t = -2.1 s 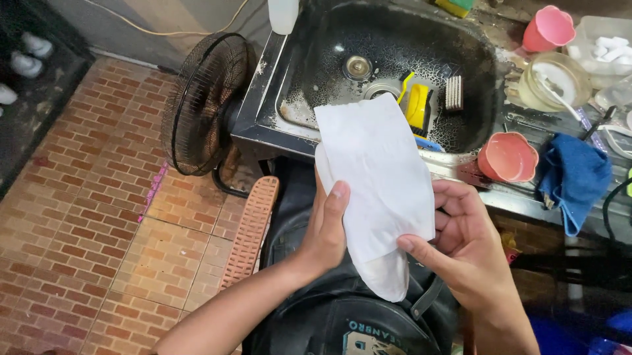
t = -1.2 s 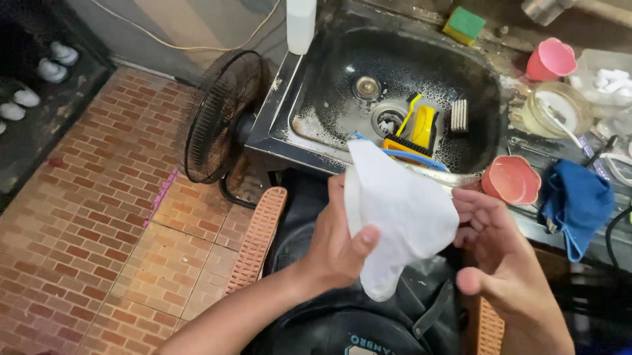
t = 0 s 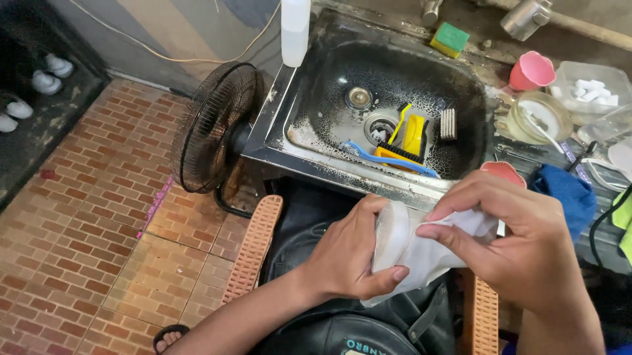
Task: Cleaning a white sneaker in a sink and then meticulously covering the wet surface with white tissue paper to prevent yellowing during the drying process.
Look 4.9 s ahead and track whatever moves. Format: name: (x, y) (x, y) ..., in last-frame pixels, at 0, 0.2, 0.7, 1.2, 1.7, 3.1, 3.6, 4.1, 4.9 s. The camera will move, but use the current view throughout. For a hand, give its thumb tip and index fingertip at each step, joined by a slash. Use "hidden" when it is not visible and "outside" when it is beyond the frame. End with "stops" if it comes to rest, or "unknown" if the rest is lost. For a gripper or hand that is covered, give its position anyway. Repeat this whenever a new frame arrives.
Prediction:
white sneaker: (415, 248) (414, 246) (416, 247) (417, 266) (380, 243) (326, 221) (322, 220) (323, 229) (319, 230)
white tissue paper sheet: (446, 247) (441, 252) (441, 240) (441, 268) (394, 233) (322, 202) (324, 204) (322, 209) (316, 203)
left hand: (403, 272)/(390, 210) (402, 268)/(387, 207) (405, 281)/(390, 214) (405, 305)/(404, 249) (365, 267)/(340, 198) (287, 212)/(293, 168) (290, 221)/(315, 176) (298, 231)/(296, 218) (278, 224)/(319, 198)
right hand: (416, 234)/(436, 223) (418, 248)/(436, 236) (415, 224)/(428, 215) (412, 247)/(414, 247) (483, 181)/(480, 172) (374, 229)/(382, 231) (371, 234)/(391, 226) (373, 236)/(395, 221) (365, 240)/(371, 233)

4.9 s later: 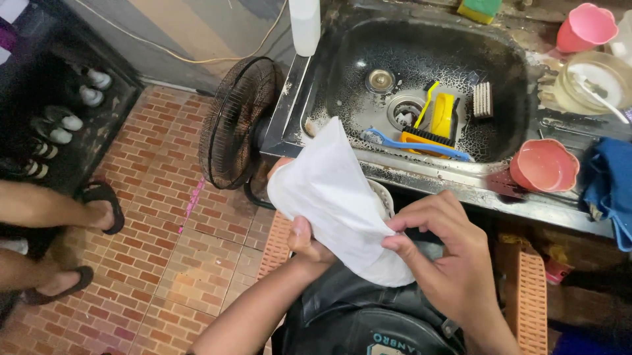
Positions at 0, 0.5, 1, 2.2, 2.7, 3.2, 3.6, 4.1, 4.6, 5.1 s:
white sneaker: (342, 223) (342, 222) (350, 238) (373, 269) (368, 266) (347, 255) (345, 258) (349, 258) (343, 238) (347, 233)
white tissue paper sheet: (335, 197) (340, 199) (357, 223) (380, 288) (375, 290) (340, 265) (338, 271) (339, 270) (326, 238) (337, 229)
left hand: (299, 218)/(340, 191) (314, 244)/(317, 182) (352, 288)/(318, 227) (357, 264)/(353, 276) (354, 273)/(344, 277) (341, 268)/(317, 249) (354, 322)/(312, 256) (350, 313)/(313, 252) (351, 284)/(322, 212) (313, 235)/(316, 191)
right hand: (383, 237)/(390, 229) (412, 233)/(411, 223) (379, 281)/(395, 241) (441, 311)/(438, 247) (425, 309)/(418, 244) (381, 302)/(390, 271) (413, 315)/(432, 254) (388, 295)/(391, 278) (443, 261)/(438, 229) (402, 250)/(398, 239)

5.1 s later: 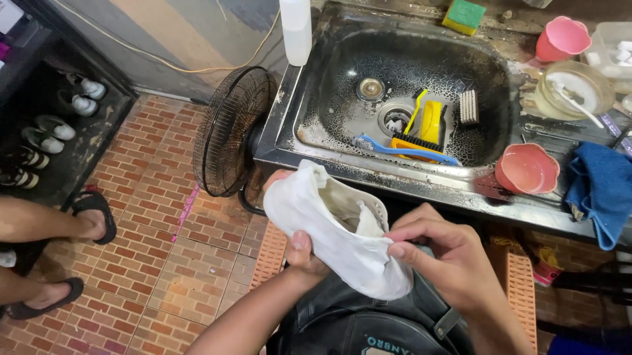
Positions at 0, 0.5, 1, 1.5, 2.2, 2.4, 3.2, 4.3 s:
white sneaker: (339, 235) (346, 225) (346, 225) (376, 256) (375, 241) (373, 228) (372, 214) (375, 215)
white tissue paper sheet: (328, 231) (339, 214) (338, 214) (370, 244) (371, 230) (372, 218) (374, 204) (375, 204)
left hand: (305, 237)/(308, 194) (310, 210)/(300, 167) (315, 209)/(308, 165) (352, 249)/(367, 184) (352, 218)/(346, 176) (358, 215)/(336, 173) (373, 232)/(332, 181) (345, 196)/(336, 164)
right hand: (390, 249)/(387, 239) (401, 234)/(392, 219) (422, 227)/(415, 209) (389, 210)/(393, 179) (408, 200)/(410, 163) (408, 230)/(402, 198) (394, 227)/(393, 183) (589, 168)/(570, 163)

